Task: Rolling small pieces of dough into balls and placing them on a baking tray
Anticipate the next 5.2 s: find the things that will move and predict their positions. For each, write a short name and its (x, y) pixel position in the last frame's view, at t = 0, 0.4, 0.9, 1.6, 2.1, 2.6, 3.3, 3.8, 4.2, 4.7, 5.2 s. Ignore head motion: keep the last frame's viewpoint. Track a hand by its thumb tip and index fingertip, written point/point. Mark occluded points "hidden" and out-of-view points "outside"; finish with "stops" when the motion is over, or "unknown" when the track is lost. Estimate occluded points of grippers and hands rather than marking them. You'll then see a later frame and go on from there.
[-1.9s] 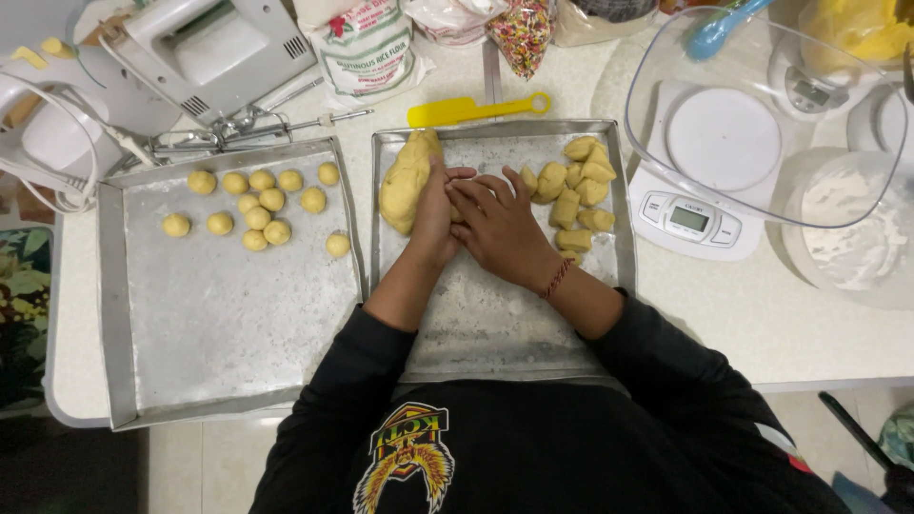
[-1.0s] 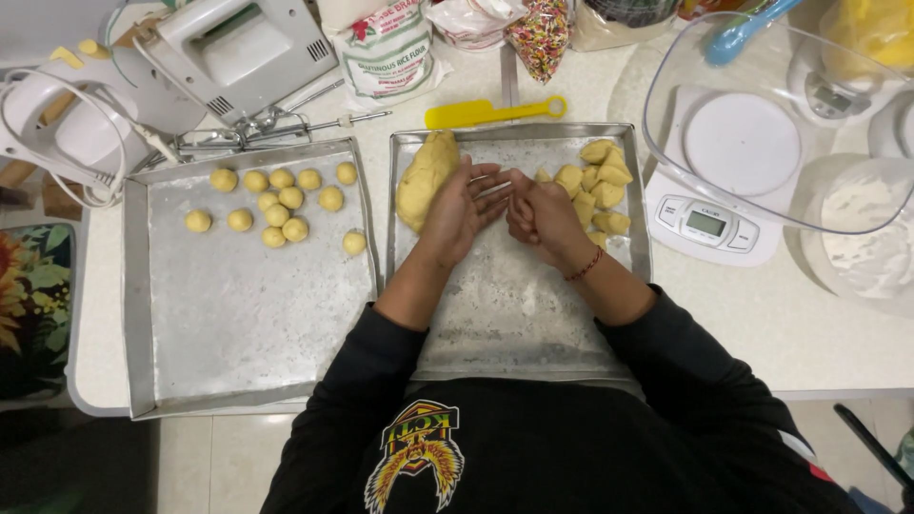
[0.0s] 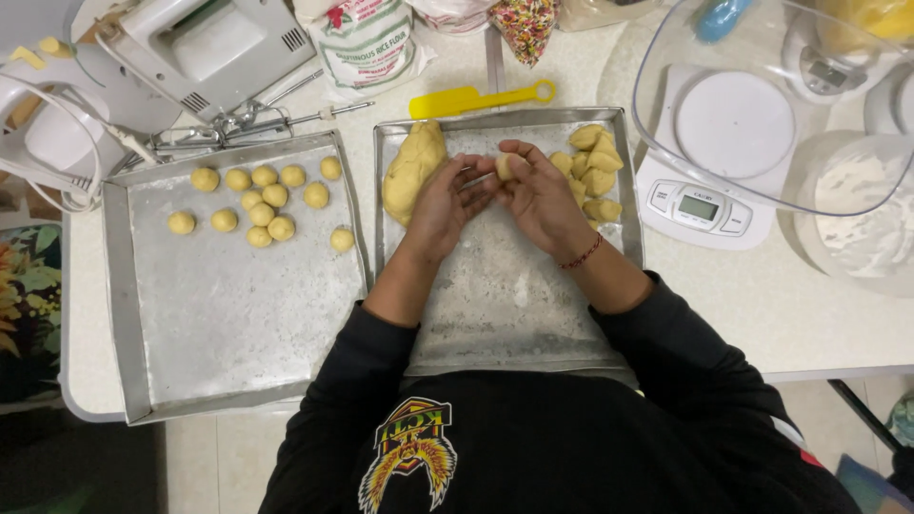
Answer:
small yellow dough ball: (506, 167) (516, 166) (527, 164) (474, 185) hidden hidden hidden hidden hidden hidden (465, 199)
left hand: (460, 154)/(479, 159) (461, 157)/(480, 160) (460, 157)/(479, 159) (451, 151)/(485, 162) (411, 154)/(453, 194) (424, 149)/(483, 169) (427, 159)/(481, 181) (426, 157)/(476, 172) (429, 156)/(484, 174) (432, 153)/(479, 169) (427, 146)/(485, 161)
right hand: (512, 159)/(504, 147) (534, 140)/(539, 199) (553, 137)/(500, 158) (463, 201)/(459, 164) (458, 217)/(442, 183) (466, 209)/(461, 188) (457, 209)/(452, 195) (450, 218)/(447, 190) (459, 213)/(451, 194) (456, 207)/(452, 186) (463, 208)/(460, 177)

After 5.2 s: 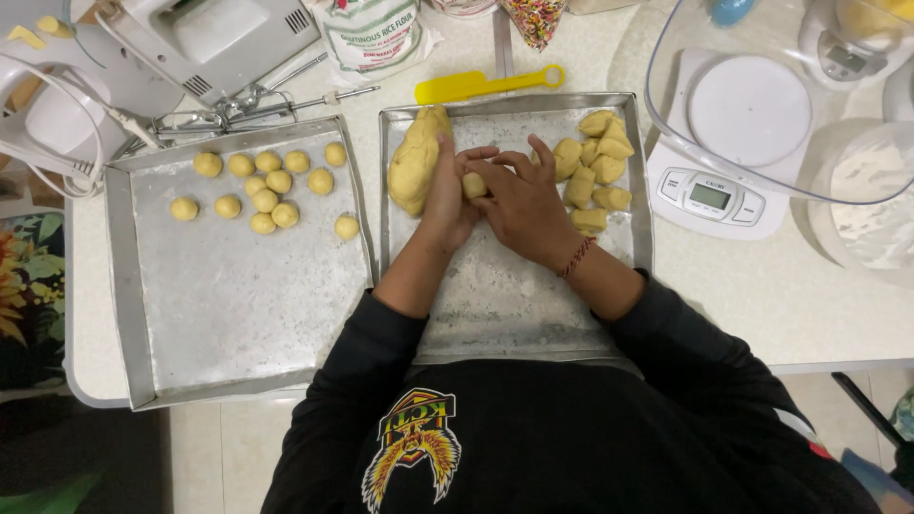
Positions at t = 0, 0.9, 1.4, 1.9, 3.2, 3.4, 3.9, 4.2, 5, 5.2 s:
left hand: (436, 131)/(495, 147) (445, 130)/(497, 155) (449, 145)/(496, 161) (433, 142)/(486, 158) (452, 132)/(502, 154) (437, 141)/(491, 161) (441, 134)/(495, 156) (440, 151)/(489, 167) (438, 142)/(487, 158) (438, 140)/(489, 158)
right hand: (472, 194)/(469, 163) (461, 204)/(468, 171) (467, 193)/(471, 181) (460, 207)/(459, 185) (457, 203)/(463, 168) (459, 203)/(461, 182) (462, 203)/(471, 171) (461, 199)/(461, 177) (465, 203)/(461, 184) (471, 201)/(470, 185)

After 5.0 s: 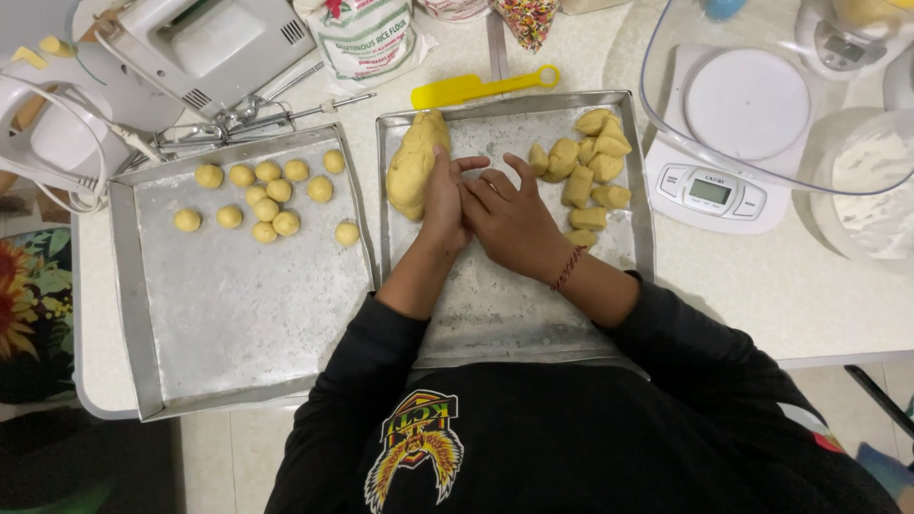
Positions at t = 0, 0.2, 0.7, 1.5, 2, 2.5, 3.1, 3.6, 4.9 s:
left hand: (435, 147)/(485, 161) (435, 145)/(487, 161) (439, 150)/(490, 161) (441, 147)/(492, 164) (448, 143)/(496, 159) (461, 151)/(501, 169) (450, 148)/(497, 165) (436, 144)/(485, 151) (480, 152)/(485, 168)
right hand: (464, 207)/(459, 188) (469, 205)/(467, 189) (463, 204)/(462, 182) (466, 202)/(460, 180) (465, 200)/(473, 176) (466, 210)/(478, 206) (467, 196)/(461, 173) (462, 209)/(452, 179) (476, 197)/(474, 183)

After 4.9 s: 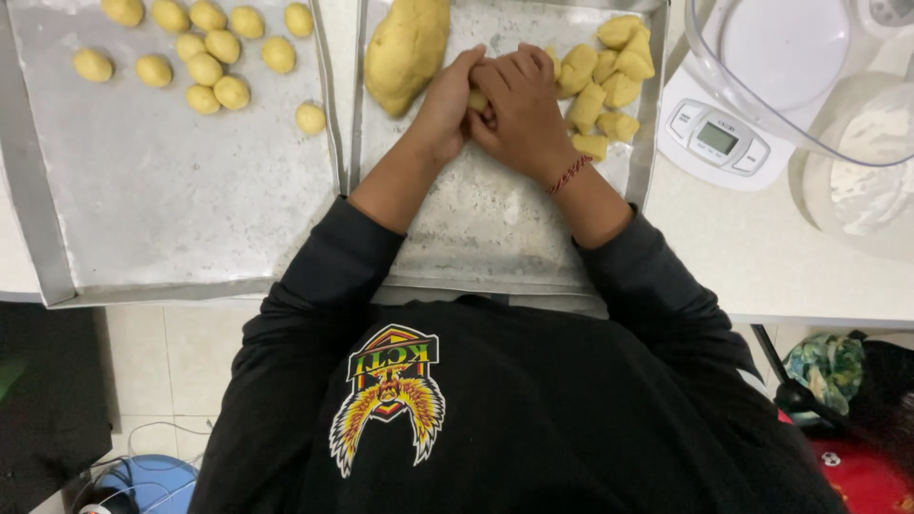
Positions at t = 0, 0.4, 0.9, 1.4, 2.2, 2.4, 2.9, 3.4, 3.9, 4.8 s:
small yellow dough ball: (478, 101) (492, 85) (500, 80) (480, 77) (477, 72) (476, 70) (475, 67) hidden hidden hidden
left hand: (484, 47)/(486, 68) (489, 26)/(505, 46) (506, 19)/(500, 53) (484, 8)/(500, 36) (462, 16)/(494, 50) (457, 1)/(504, 41) outside/(500, 35) outside/(500, 32) (429, 3)/(493, 43) outside/(489, 37)
right hand: (472, 103)/(473, 85) (484, 91)/(483, 72) (491, 71)/(499, 71) (469, 73)/(469, 57) (472, 90)/(474, 77) (470, 77)/(474, 77) (473, 66)/(476, 47) (475, 69)/(466, 58) (484, 72)/(458, 55) (489, 58)/(473, 36)

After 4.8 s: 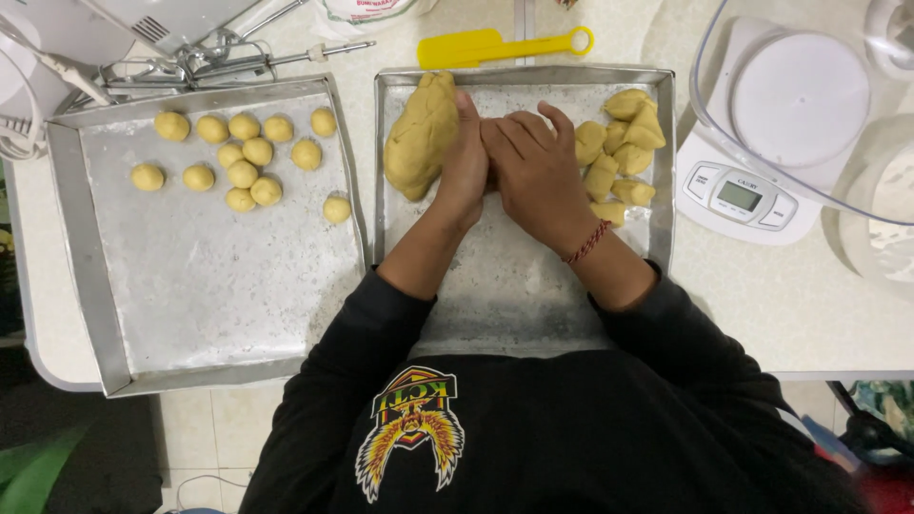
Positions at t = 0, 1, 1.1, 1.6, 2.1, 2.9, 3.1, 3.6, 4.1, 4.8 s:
small yellow dough ball: hidden (490, 146) (484, 157) (484, 159) (483, 157) (482, 153) (482, 157) (481, 168) (498, 138) hidden
left hand: (460, 93)/(499, 122) (462, 87)/(508, 115) (465, 85)/(511, 116) (446, 91)/(509, 114) (454, 97)/(511, 123) (455, 89)/(494, 129) (454, 91)/(498, 133) (450, 88)/(511, 117) (469, 82)/(526, 121) (448, 88)/(511, 116)
right hand: (500, 147)/(484, 130) (483, 154)/(494, 134) (476, 166)/(476, 136) (480, 165)/(479, 137) (477, 170)/(477, 147) (476, 163)/(475, 130) (478, 159)/(476, 136) (475, 172)/(473, 143) (480, 146)/(496, 112) (477, 153)/(475, 128)

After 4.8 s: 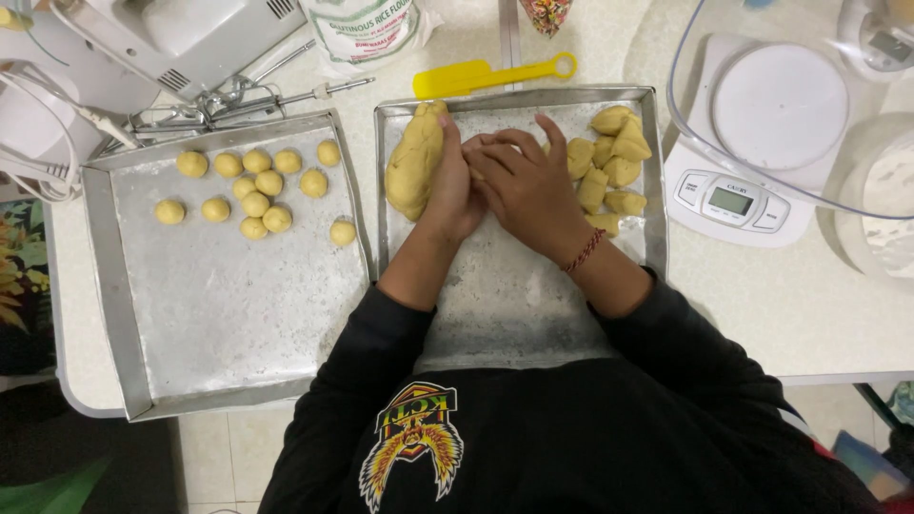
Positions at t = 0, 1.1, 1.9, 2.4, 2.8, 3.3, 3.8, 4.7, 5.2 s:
left hand: (442, 116)/(503, 138) (454, 111)/(508, 138) (444, 117)/(496, 133) (446, 114)/(501, 132) (448, 113)/(519, 143) (488, 120)/(526, 134) (487, 117)/(517, 130) (469, 105)/(499, 125) (459, 108)/(507, 137)
right hand: (470, 173)/(467, 150) (463, 182)/(466, 144) (470, 191)/(468, 159) (495, 157)/(483, 131) (477, 166)/(473, 145) (488, 153)/(492, 119) (496, 148)/(492, 103) (480, 164)/(482, 120) (478, 162)/(479, 128)

